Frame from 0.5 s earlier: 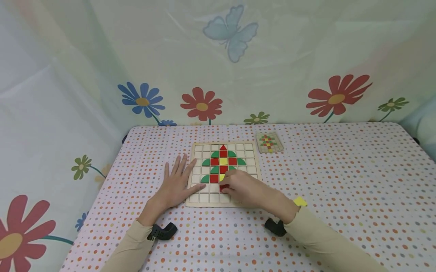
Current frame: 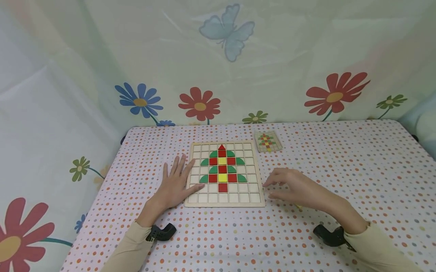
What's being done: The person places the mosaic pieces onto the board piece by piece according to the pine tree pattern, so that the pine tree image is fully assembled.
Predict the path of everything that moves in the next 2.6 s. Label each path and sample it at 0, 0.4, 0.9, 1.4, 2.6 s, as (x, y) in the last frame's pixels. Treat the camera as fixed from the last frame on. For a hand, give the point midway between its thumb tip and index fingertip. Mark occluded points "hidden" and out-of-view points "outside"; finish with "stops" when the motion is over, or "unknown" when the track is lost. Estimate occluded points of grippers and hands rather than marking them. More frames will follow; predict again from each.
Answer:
yellow square mosaic tile: (299, 205) (297, 201) (296, 198) (296, 199) (225, 190)
right hand: (274, 194) (302, 199) (306, 200) (305, 200) (235, 191)

